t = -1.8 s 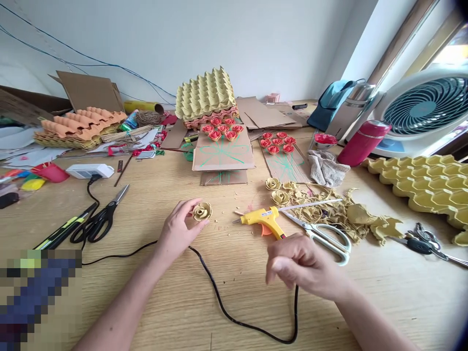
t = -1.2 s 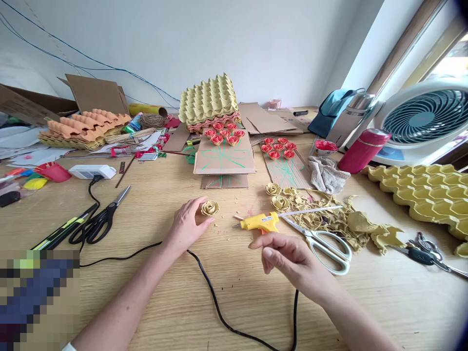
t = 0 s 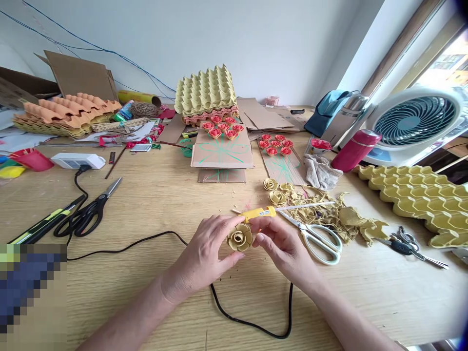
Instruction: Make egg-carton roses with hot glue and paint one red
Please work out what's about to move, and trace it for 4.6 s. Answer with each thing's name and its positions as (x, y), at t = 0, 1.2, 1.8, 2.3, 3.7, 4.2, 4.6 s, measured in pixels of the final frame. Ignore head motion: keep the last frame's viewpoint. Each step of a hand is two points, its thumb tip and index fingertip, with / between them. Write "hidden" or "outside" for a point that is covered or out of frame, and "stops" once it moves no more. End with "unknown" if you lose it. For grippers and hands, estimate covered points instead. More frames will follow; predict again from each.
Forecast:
yellow egg-carton rose: (240, 238) (246, 243) (244, 241) (209, 207) (252, 192) stops
yellow hot glue gun: (260, 214) (260, 214) (260, 214) (260, 214) (258, 221) (217, 202) (202, 181)
left hand: (237, 246)/(248, 221) (239, 253)/(253, 227) (238, 249)/(248, 224) (211, 215)/(206, 193) (220, 196)/(220, 187) (162, 199)/(163, 195) (149, 197)/(152, 193)
right hand: (256, 233)/(250, 233) (260, 228)/(256, 228) (263, 227)/(258, 227) (285, 214)/(279, 212) (269, 236)/(272, 236) (231, 216)/(236, 213) (208, 193)/(213, 185)

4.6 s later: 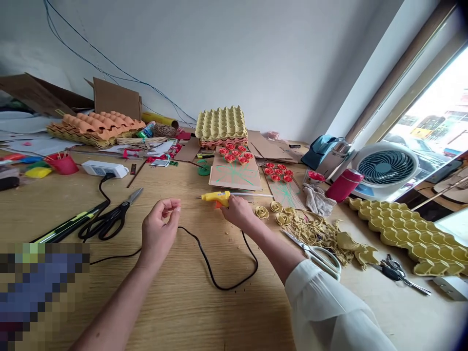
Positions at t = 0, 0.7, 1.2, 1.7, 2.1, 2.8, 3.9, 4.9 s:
short wooden stick: hidden (257, 237) (259, 235) (249, 216) (251, 233) (273, 238) (283, 243) (288, 245)
left hand: (180, 207)/(180, 204) (233, 268)/(229, 263) (224, 246)/(223, 254) (212, 228)/(208, 234) (212, 227)/(207, 232) (216, 232)/(211, 237) (213, 251)/(207, 255) (255, 248)/(262, 235)
right hand: (222, 209)/(226, 202) (239, 207)/(242, 206) (269, 239)/(266, 246) (257, 228)/(250, 223) (269, 240)/(262, 239) (272, 257)/(264, 256) (294, 258)/(287, 261) (312, 192)/(313, 187)

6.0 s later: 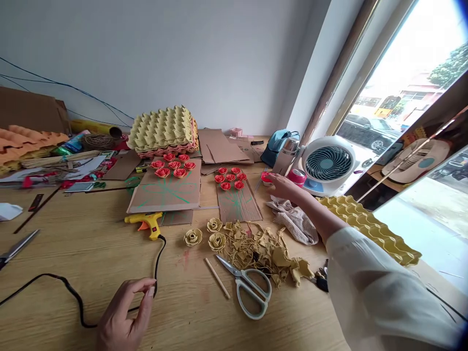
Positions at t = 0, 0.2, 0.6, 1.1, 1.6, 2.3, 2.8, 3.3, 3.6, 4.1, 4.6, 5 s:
yellow egg-carton rose: (193, 237) (193, 237) (193, 237) (193, 237) (193, 237) (193, 237) hidden hidden hidden hidden (171, 285) (173, 276)
yellow egg-carton rose: (214, 224) (214, 224) (214, 224) (214, 224) (214, 224) (214, 224) (211, 229) (207, 235) (205, 238) (192, 249) (186, 255) (185, 254)
small cup of red paint: (268, 178) (264, 178) (267, 177) (267, 178) (265, 174) (253, 202) (249, 209) (239, 211) (227, 210) (206, 218) (199, 224) (201, 223)
right hand: (266, 190)/(265, 184) (260, 181)/(260, 175) (263, 178)/(263, 175) (264, 182)/(264, 179) (262, 177)/(262, 172) (258, 215)/(242, 190) (255, 227)/(236, 197) (245, 227)/(227, 198) (234, 225)/(218, 196) (215, 233)/(201, 206) (207, 240)/(194, 212) (218, 239)/(218, 222)

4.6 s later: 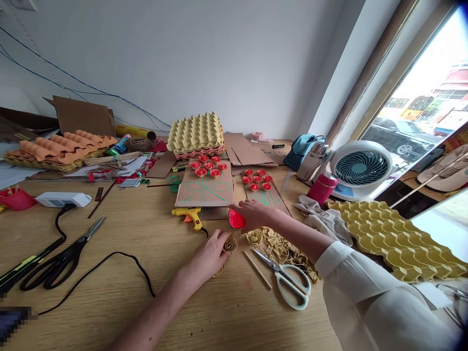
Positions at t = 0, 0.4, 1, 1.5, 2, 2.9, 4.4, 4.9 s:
short wooden stick: (258, 270) (258, 270) (253, 264) (314, 264) (310, 262) (311, 267) stops
white-handled scissors: (285, 278) (285, 278) (285, 278) (285, 278) (285, 278) (268, 294) (290, 287) (290, 287)
left hand: (226, 251)/(234, 237) (223, 262)/(226, 234) (219, 269)/(221, 248) (212, 265)/(213, 248) (213, 267)/(213, 249) (213, 271)/(217, 257) (214, 271)/(210, 254) unknown
right hand: (243, 234)/(229, 208) (256, 233)/(253, 217) (264, 276)/(264, 281) (317, 269)/(318, 280) (293, 286)/(291, 285) (279, 305)/(277, 304) (280, 197)/(282, 191) unknown

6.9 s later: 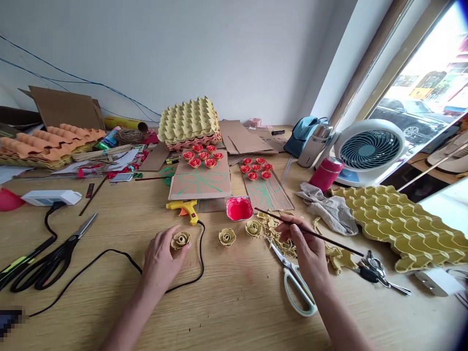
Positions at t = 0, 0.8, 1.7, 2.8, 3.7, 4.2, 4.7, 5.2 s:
yellow egg-carton rose: (227, 236) (218, 251) stops
yellow egg-carton rose: (253, 228) (253, 228) (253, 228) (253, 228) (253, 228) (253, 228) (253, 228) (215, 282)
small cup of red paint: (239, 209) (239, 209) (239, 209) (243, 209) (253, 234) (260, 247) (256, 240) (256, 240)
long dark paintbrush: (309, 232) (329, 235) (335, 241) (330, 243) (334, 245) (335, 245) (346, 243) (338, 246)
left hand: (185, 241)/(181, 227) (216, 255)/(218, 234) (252, 256)/(263, 249) (239, 226)/(248, 198) (247, 251)/(260, 216) (253, 265)/(267, 226) (247, 242)/(251, 209) (221, 298)/(222, 262)
right hand: (292, 224)/(282, 219) (307, 221)/(298, 218) (309, 223)/(302, 222) (301, 224)/(293, 224) (305, 225)/(294, 224) (307, 224)/(296, 220) (311, 227)/(302, 221) (297, 233)/(291, 228)

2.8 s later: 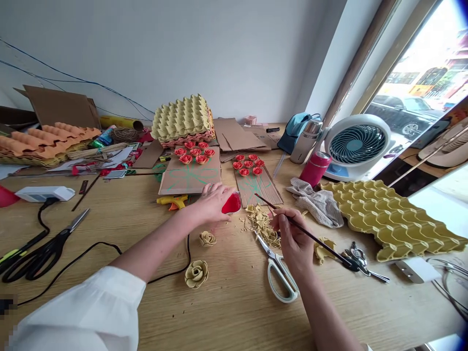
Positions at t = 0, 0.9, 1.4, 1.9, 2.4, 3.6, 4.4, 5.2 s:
yellow egg-carton rose: (208, 238) (208, 238) (208, 238) (208, 238) (208, 238) (209, 242) (214, 266) (214, 267)
yellow egg-carton rose: (196, 274) (196, 274) (196, 274) (196, 274) (198, 275) (162, 258) stops
small cup of red paint: (231, 203) (238, 227) (246, 239) (241, 232) stops
long dark paintbrush: (306, 231) (309, 233) (310, 233) (317, 229) (308, 232) (296, 220) (261, 225) (264, 228)
left hand: (227, 220)/(237, 192) (232, 243)/(246, 210) (238, 257)/(253, 219) (232, 234)/(236, 203) (205, 287)/(207, 253) (212, 244)/(213, 232) (217, 275)/(221, 258) (218, 281)/(222, 258)
right hand: (280, 215)/(273, 215) (283, 215)/(274, 215) (285, 214)/(276, 211) (287, 216)/(279, 211) (273, 222)/(268, 217) (268, 227)/(260, 228) (251, 218)/(248, 218) (252, 221)/(248, 220)

